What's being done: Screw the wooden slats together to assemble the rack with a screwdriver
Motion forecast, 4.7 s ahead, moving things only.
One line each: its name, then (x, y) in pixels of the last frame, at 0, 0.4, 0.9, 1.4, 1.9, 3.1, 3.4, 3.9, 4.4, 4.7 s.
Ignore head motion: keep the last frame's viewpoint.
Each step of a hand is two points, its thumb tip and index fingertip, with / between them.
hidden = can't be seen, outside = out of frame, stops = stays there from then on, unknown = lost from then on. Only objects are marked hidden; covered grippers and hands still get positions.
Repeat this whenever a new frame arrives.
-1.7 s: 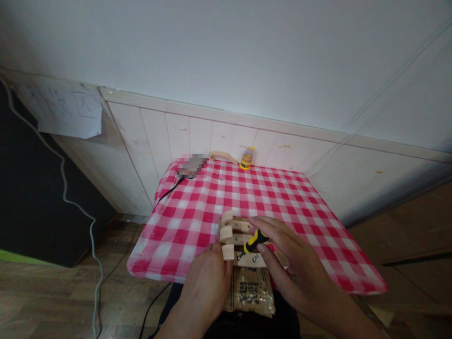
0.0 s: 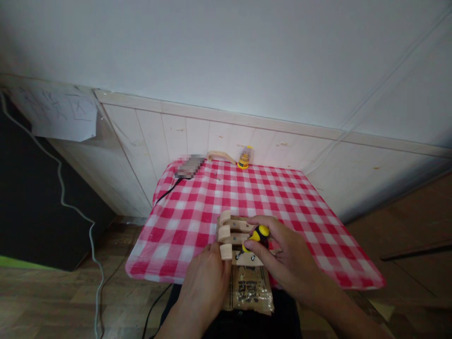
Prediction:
yellow and black screwdriver: (253, 240) (292, 204) (280, 219) (290, 231) (304, 189) (263, 179) (254, 174) (231, 176) (223, 180) (225, 182)
wooden slat rack on plastic-wrapped brown base: (244, 259) (248, 255) hidden hidden hidden (253, 213) stops
right hand: (250, 241)/(246, 224) (294, 188)/(291, 180) (259, 209)/(259, 211) (267, 220)/(267, 223) (303, 178)/(302, 176) (260, 170)/(264, 165) (248, 177)/(257, 169) (278, 183)/(278, 179) (274, 238)/(261, 195) (267, 234)/(256, 195)

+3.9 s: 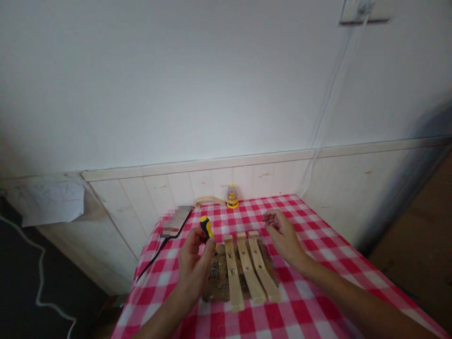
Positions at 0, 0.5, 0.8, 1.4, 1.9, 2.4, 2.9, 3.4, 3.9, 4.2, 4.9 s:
yellow and black screwdriver: (208, 232) (202, 237) (205, 237) (210, 231) (217, 231) (221, 232) (225, 232) (225, 233) (225, 229) stops
left hand: (216, 234)/(211, 235) (206, 237)/(203, 237) (210, 238)/(206, 239) (215, 233)/(212, 231) (220, 234)/(218, 231) (222, 238)/(220, 232) (225, 238)/(226, 232) (224, 239)/(229, 240) (225, 237)/(221, 217) (230, 234)/(226, 216) (227, 234)/(223, 219)
right hand: (263, 223)/(262, 219) (275, 305)/(249, 243) (265, 303)/(243, 245) (266, 234)/(255, 218) (257, 240)/(249, 239) (254, 236)/(251, 240) stops

